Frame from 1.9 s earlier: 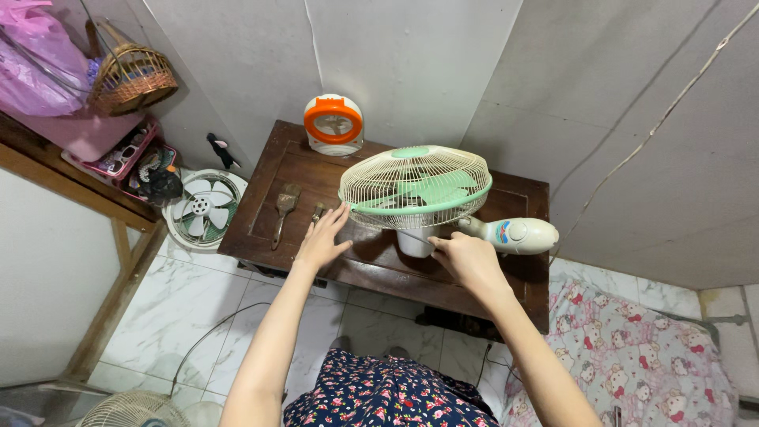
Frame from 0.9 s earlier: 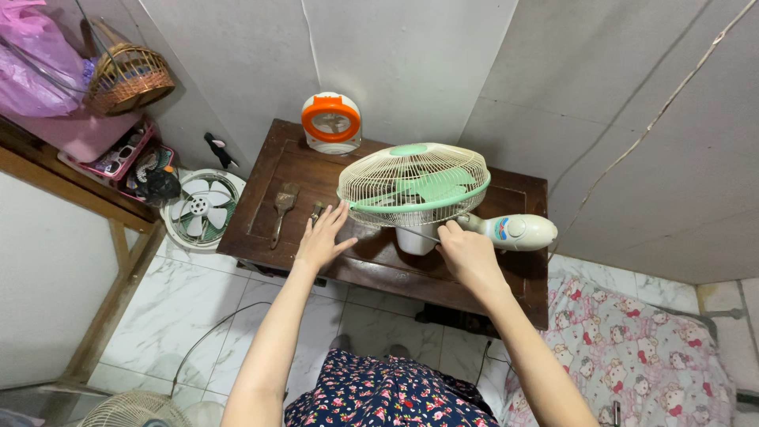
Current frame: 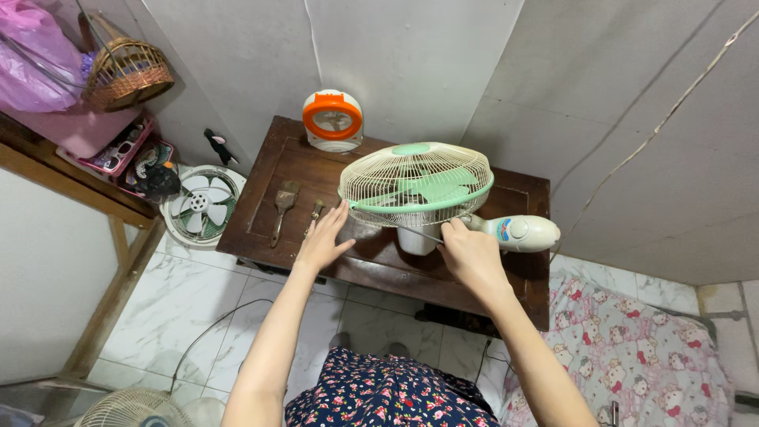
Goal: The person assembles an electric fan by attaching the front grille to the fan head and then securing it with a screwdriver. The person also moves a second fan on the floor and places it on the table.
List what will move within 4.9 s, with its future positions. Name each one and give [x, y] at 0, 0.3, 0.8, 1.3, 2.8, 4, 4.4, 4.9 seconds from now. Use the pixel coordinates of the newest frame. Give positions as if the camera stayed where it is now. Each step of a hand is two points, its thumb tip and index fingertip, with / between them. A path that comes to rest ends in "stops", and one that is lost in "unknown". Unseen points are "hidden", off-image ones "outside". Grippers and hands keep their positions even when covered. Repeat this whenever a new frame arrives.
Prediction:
long metal screwdriver: [429, 237] [422, 233] [427, 232] [425, 234] [419, 230] [417, 224] [425, 226] [423, 229]
right hand: [440, 247]/[449, 237] [447, 243]/[444, 238] [455, 237]/[453, 235] [436, 241]/[446, 235] [443, 243]/[443, 240] [442, 238]/[434, 231] [453, 235]/[450, 232] [441, 239]/[443, 233]

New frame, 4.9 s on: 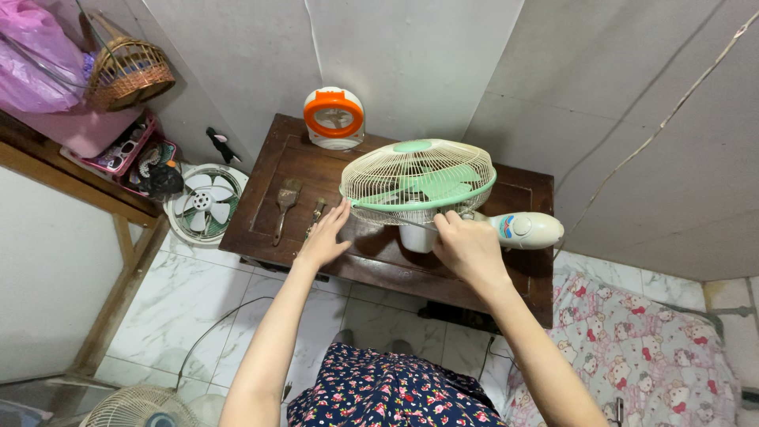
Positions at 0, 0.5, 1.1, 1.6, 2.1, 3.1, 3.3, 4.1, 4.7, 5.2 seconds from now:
long metal screwdriver: [425, 227] [425, 228] [424, 227] [424, 229] [422, 226] [420, 230] [425, 231] [424, 226] [439, 221] [405, 198]
left hand: [349, 245]/[350, 201] [349, 246]/[350, 200] [349, 245]/[349, 199] [348, 245]/[349, 200] [347, 245]/[349, 200] [347, 245]/[349, 200] [347, 244]/[348, 199] [347, 240]/[349, 197] [348, 232]/[347, 195] [352, 211]/[350, 195]
right hand: [443, 236]/[445, 231] [448, 234]/[447, 230] [436, 238]/[447, 238] [446, 238]/[447, 237] [444, 236]/[442, 231] [442, 243]/[442, 240] [449, 244]/[448, 242] [451, 240]/[444, 228] [457, 236]/[465, 230] [428, 223]/[436, 199]

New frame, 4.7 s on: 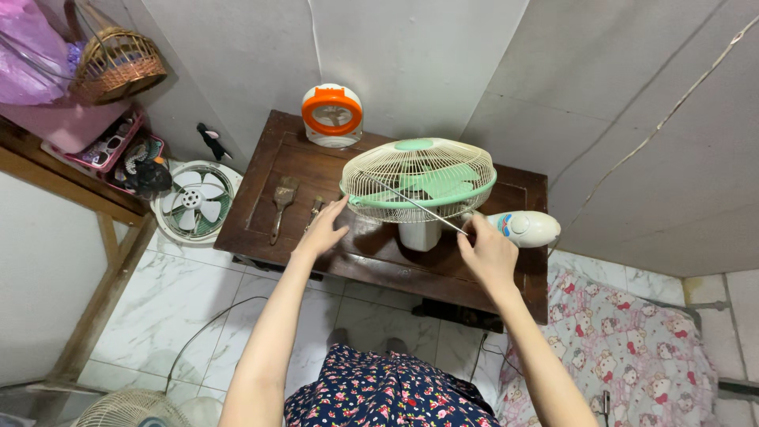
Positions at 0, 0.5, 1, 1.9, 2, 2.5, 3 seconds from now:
long metal screwdriver: [441, 218] [407, 195] [404, 181] [402, 196] [401, 188] [408, 186] [408, 188]
left hand: [349, 229]/[349, 193] [353, 208]/[351, 192] [352, 206]/[351, 194] [364, 214]/[361, 197] [368, 212]/[364, 199] [377, 211]/[373, 200] [376, 209]/[375, 196]
right hand: [459, 233]/[467, 227] [429, 220]/[437, 197] [432, 211]/[438, 198] [434, 217]/[438, 194] [434, 214]/[440, 197] [434, 210]/[441, 197] [434, 207]/[442, 196]

